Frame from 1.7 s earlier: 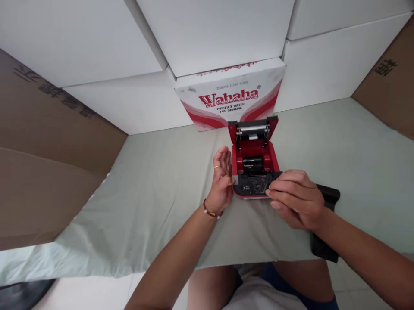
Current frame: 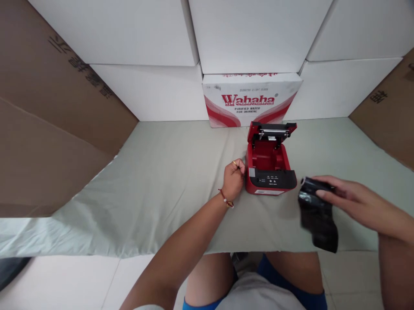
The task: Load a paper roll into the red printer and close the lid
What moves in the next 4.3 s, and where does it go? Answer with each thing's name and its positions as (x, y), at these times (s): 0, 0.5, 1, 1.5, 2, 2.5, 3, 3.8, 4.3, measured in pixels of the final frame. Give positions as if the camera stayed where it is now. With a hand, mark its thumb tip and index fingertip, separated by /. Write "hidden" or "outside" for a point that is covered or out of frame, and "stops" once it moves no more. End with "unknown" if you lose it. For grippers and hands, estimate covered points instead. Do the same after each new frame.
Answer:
black paper roll with short tail: (314, 187) (302, 195) stops
black paper roll with long tail: (325, 222) (324, 194) (293, 175) (264, 157) stops
left hand: (245, 172)/(241, 174) (245, 170)/(242, 172) (241, 167)/(244, 167) (275, 195)/(281, 185) (275, 195)/(284, 187) (273, 190)/(281, 184) (251, 175)/(255, 154) (255, 169)/(245, 133) (249, 168)/(243, 143)
right hand: (316, 189)/(306, 183) (323, 194)/(320, 189) unknown

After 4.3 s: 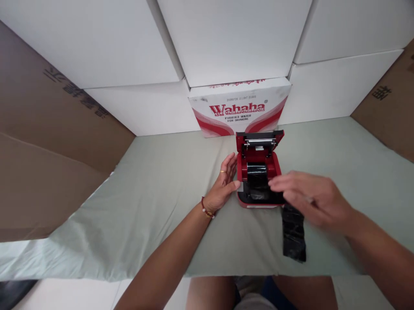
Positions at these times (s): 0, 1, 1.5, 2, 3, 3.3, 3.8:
black paper roll with short tail: (292, 213) (292, 213) (292, 213) (332, 185) (255, 174) stops
black paper roll with long tail: (257, 171) (277, 173) (317, 202) (322, 217) stops
left hand: (238, 182)/(234, 155) (225, 174)/(225, 168) (225, 180)/(219, 179) (230, 179)/(230, 178) (257, 210)/(267, 203) (256, 210)/(268, 205) (255, 209)/(270, 206)
right hand: (281, 192)/(269, 191) (271, 176)/(270, 172) (304, 196)/(297, 191) (323, 193)/(313, 178) (295, 134)/(289, 127) (280, 143)/(270, 135) (282, 179)/(268, 183)

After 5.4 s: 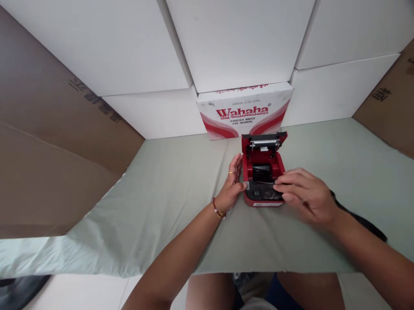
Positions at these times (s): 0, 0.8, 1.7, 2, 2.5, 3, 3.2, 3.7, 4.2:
black paper roll with short tail: (261, 171) (261, 170) (268, 161) (309, 194) (296, 206) stops
black paper roll with long tail: (332, 199) (332, 199) (332, 199) (332, 199) (326, 200) (309, 179) (270, 166) (261, 166) (261, 170)
left hand: (249, 185)/(240, 154) (249, 184)/(244, 155) (238, 179)/(237, 180) (238, 185)/(237, 186) (239, 184)/(240, 186) (237, 176)/(240, 177) (244, 189)/(246, 176) (266, 209)/(275, 198) (266, 207)/(275, 197)
right hand: (283, 191)/(274, 191) (268, 167)/(263, 166) (283, 164)/(274, 159) (321, 192)/(310, 189) (323, 195)/(312, 193) (305, 182)/(294, 170) (272, 169)/(265, 163) (266, 166)/(261, 161) (285, 138)/(279, 125)

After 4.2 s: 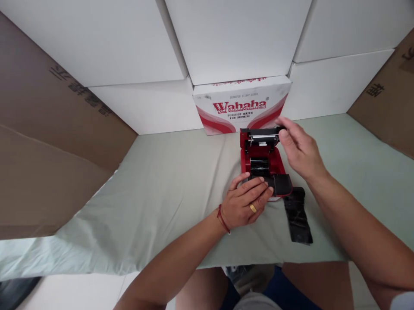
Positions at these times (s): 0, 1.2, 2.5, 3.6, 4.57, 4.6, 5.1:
black paper roll with short tail: (295, 195) (295, 195) (295, 195) (295, 195) (292, 167) (282, 165) (258, 158)
black paper roll with long tail: (259, 164) hidden (260, 164) (338, 181) (325, 193) stops
left hand: (264, 201)/(274, 191) (244, 179)/(245, 164) (247, 178)/(235, 149) (228, 166)/(230, 166) (234, 172)/(238, 171) (236, 173)/(239, 171) (262, 199)/(270, 188)
right hand: (284, 131)/(278, 118) (286, 183)/(272, 176) (267, 163)/(263, 163) (333, 184)/(322, 177) (297, 172)/(288, 164) (287, 168)/(279, 161) (261, 158)/(255, 155)

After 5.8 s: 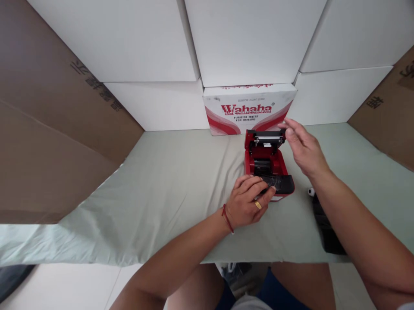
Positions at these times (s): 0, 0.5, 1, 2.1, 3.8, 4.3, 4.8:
black paper roll with short tail: (262, 165) (262, 165) (262, 165) (262, 165) (313, 194) (295, 198) (295, 198)
black paper roll with long tail: (316, 193) (316, 193) (316, 193) (316, 193) (316, 193) (321, 194) (294, 179)
left hand: (266, 201)/(278, 190) (265, 199)/(277, 189) (245, 174)/(248, 162) (248, 176)/(240, 152) (239, 161)/(242, 160) (237, 178)/(238, 182) (241, 179)/(248, 177)
right hand: (287, 129)/(284, 118) (288, 167)/(275, 170) (289, 167)/(275, 172) (274, 163)/(267, 166) (310, 198)/(299, 191) (324, 195)/(314, 189) unknown

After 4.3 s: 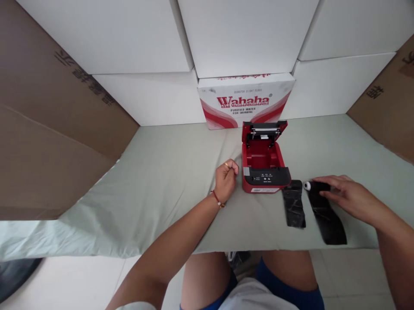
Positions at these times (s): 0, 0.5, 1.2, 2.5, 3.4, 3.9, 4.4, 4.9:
black paper roll with long tail: (318, 186) (291, 172) (258, 155) hidden hidden hidden (260, 158) (259, 158)
left hand: (235, 171)/(236, 175) (238, 173)/(245, 170) (265, 195)/(275, 188) (266, 194)/(277, 188) (250, 173)/(237, 137) (249, 170)/(241, 139) (246, 170)/(239, 142) (243, 161)/(240, 143)

